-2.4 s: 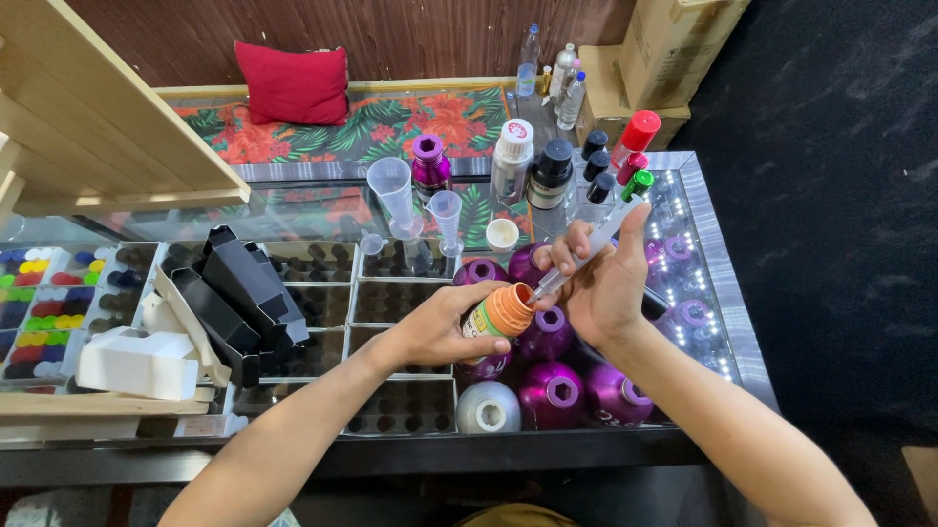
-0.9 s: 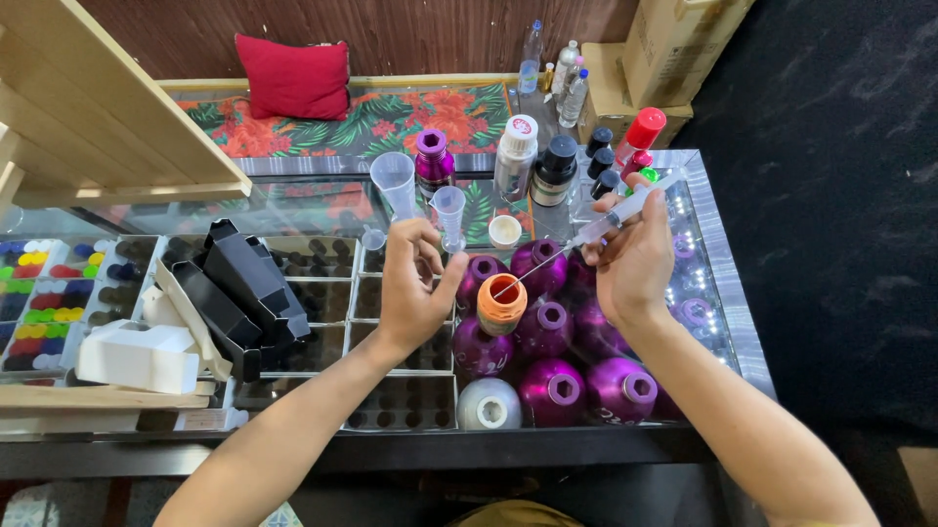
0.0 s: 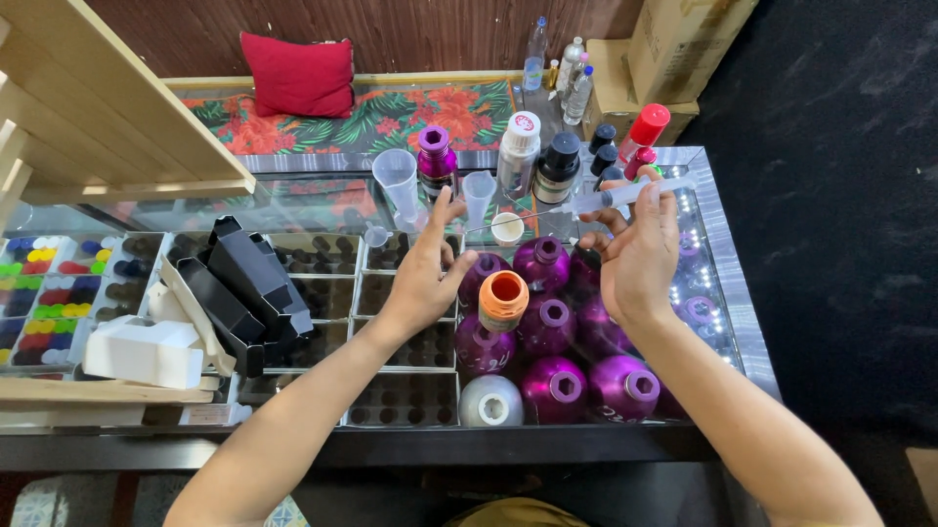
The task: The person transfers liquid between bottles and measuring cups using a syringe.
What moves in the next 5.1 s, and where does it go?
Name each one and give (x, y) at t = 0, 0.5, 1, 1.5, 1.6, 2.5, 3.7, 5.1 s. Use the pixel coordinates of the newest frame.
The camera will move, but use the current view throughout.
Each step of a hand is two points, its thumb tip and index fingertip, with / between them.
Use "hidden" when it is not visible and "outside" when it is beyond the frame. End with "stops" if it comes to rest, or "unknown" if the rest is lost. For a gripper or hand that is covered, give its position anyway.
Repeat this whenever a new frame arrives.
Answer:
small clear measuring cup: (476, 201) (487, 221) (518, 282) (458, 251) (447, 242) (451, 248) (454, 252) (462, 241)
left hand: (475, 252)/(444, 187) (487, 259)/(468, 214) (508, 256)/(490, 222) (465, 233)/(442, 236) (468, 245)/(443, 241) (455, 250)/(470, 220) (445, 242)/(467, 221) (451, 244)/(464, 211)
right hand: (658, 189)/(642, 172) (659, 187)/(642, 172) (650, 190)/(635, 173) (655, 187)/(641, 169) (655, 186)/(642, 169) (623, 189)/(677, 163) (632, 190)/(671, 162) (648, 186)/(681, 159)

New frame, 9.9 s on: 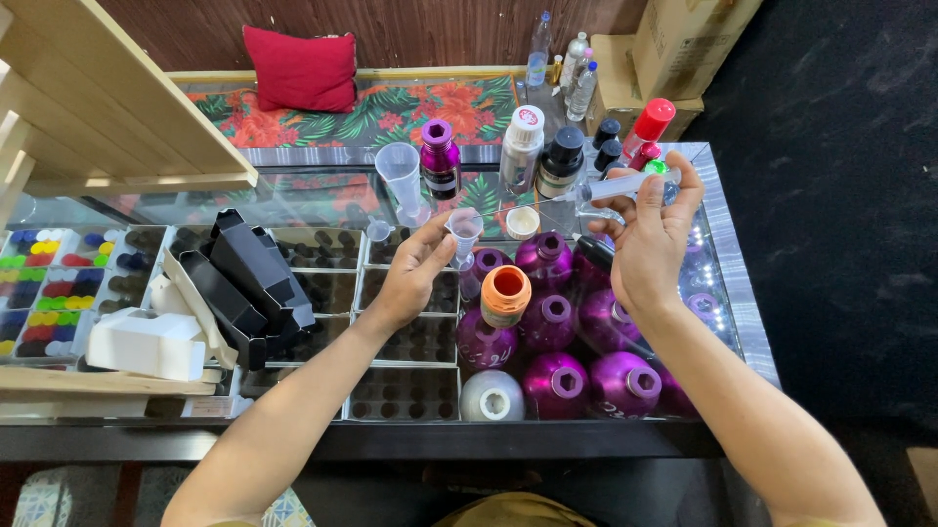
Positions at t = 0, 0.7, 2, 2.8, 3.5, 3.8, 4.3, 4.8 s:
small clear measuring cup: (465, 236) (465, 237) (465, 237) (463, 232) (468, 229) (466, 215) stops
left hand: (454, 236)/(467, 208) (455, 237)/(468, 209) (455, 237)/(468, 208) (455, 235)/(470, 207) (462, 260)/(450, 254) (462, 244)/(445, 253) (516, 326)/(516, 266) (512, 327)/(509, 277)
right hand: (660, 182)/(674, 158) (660, 180)/(669, 160) (660, 180)/(667, 159) (659, 177)/(663, 158) (662, 176)/(665, 156) (663, 175)/(667, 156) (678, 167)/(657, 151) (673, 175)/(646, 156)

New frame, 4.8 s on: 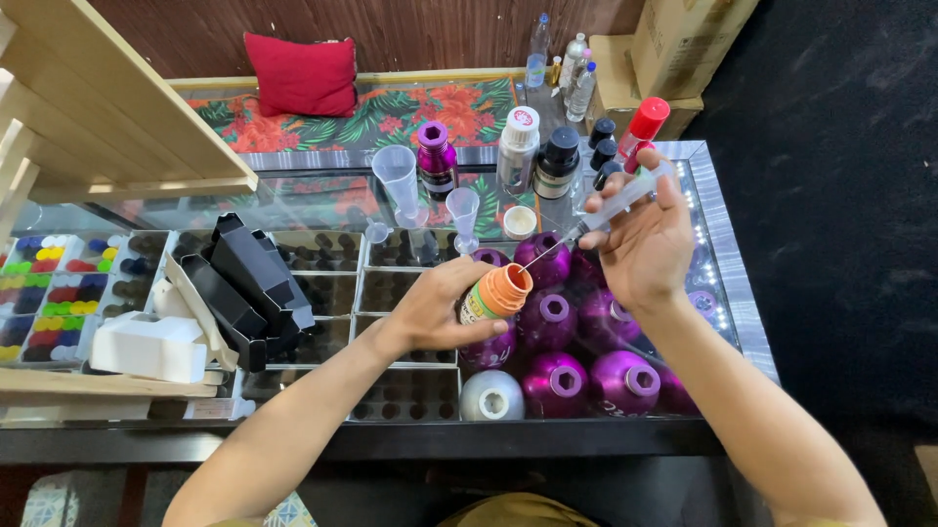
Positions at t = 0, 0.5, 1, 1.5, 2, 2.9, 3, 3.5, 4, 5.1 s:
clear syringe with needle: (619, 202) (592, 225) (587, 233) (590, 232) (591, 232) (595, 230) (599, 217) (618, 202) (617, 204) (622, 190)
small clear measuring cup: (463, 217) (463, 217) (463, 217) (463, 217) (463, 217) (463, 217) (463, 217) (463, 217) (463, 217) (453, 246)
left hand: (509, 328)/(507, 279) (512, 326)/(508, 283) (513, 327)/(509, 284) (512, 327)/(508, 284) (512, 327)/(508, 283) (514, 329)/(508, 284) (510, 324)/(506, 283) (514, 325)/(508, 273) (512, 329)/(507, 267) (444, 251)/(456, 214)
right hand: (667, 175)/(641, 156) (638, 190)/(596, 194) (644, 193)/(592, 209) (656, 193)/(594, 212) (663, 191)/(593, 213) (660, 190)/(598, 206) (639, 192)/(597, 195) (655, 180)/(627, 170) (663, 174)/(641, 162) (651, 183)/(685, 165)

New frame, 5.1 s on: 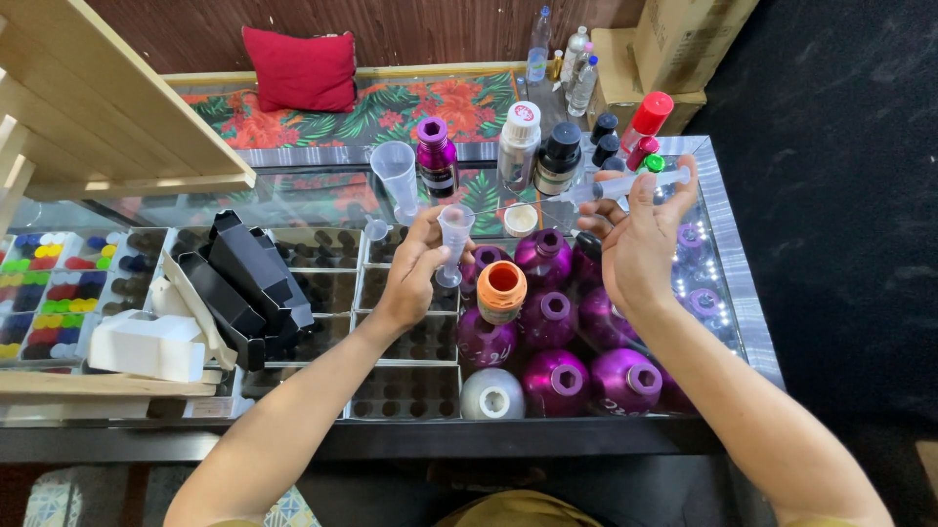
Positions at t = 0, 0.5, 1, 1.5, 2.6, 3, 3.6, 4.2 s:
right hand: (654, 177)/(688, 159) (652, 178)/(677, 158) (655, 178)/(669, 162) (660, 178)/(670, 162) (661, 178)/(661, 164) (662, 178)/(659, 165) (662, 178)/(660, 166) (651, 177)/(646, 167)

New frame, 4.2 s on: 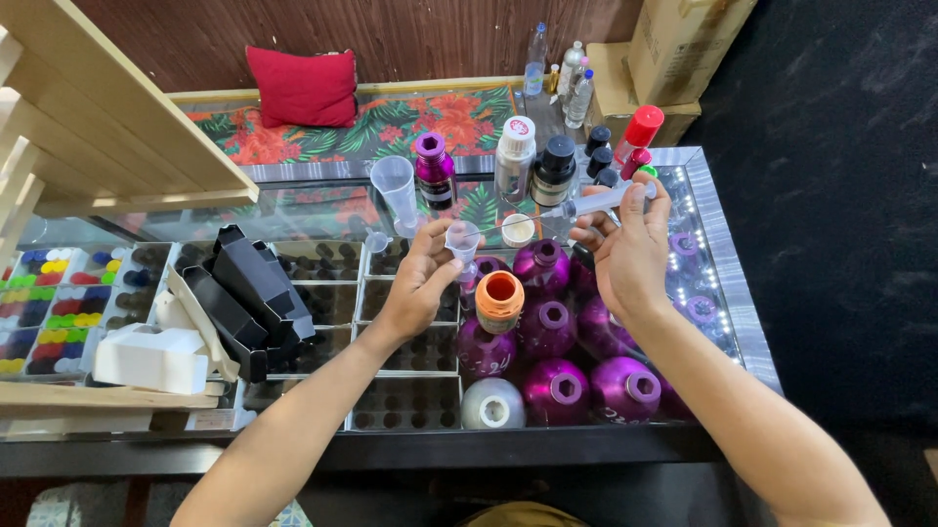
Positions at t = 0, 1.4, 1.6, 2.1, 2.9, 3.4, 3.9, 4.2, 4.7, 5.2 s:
clear syringe with needle: (602, 201) (615, 197) (612, 201) (610, 206) (608, 206) (556, 248) hidden hidden hidden hidden
white bottle cap: (517, 230) (517, 230) (517, 230) (517, 230) (517, 230) (517, 230) (517, 230) (519, 240) (516, 249) (518, 249)
left hand: (458, 261)/(461, 223) (510, 342)/(505, 268) (507, 329)/(506, 265) (494, 329)/(499, 273) (494, 332)/(499, 275) (501, 335)/(502, 276) (500, 339)/(500, 278) (503, 338)/(503, 274) (504, 335)/(509, 264) (489, 310)/(508, 272)
right hand: (644, 188)/(639, 179) (661, 180)/(661, 169) (660, 180)/(657, 168) (658, 182)/(658, 168) (648, 182)/(646, 171) (533, 249)/(529, 228) (511, 266)/(516, 236) (515, 265)/(523, 251) (515, 257)/(522, 252) (503, 295)/(496, 300)

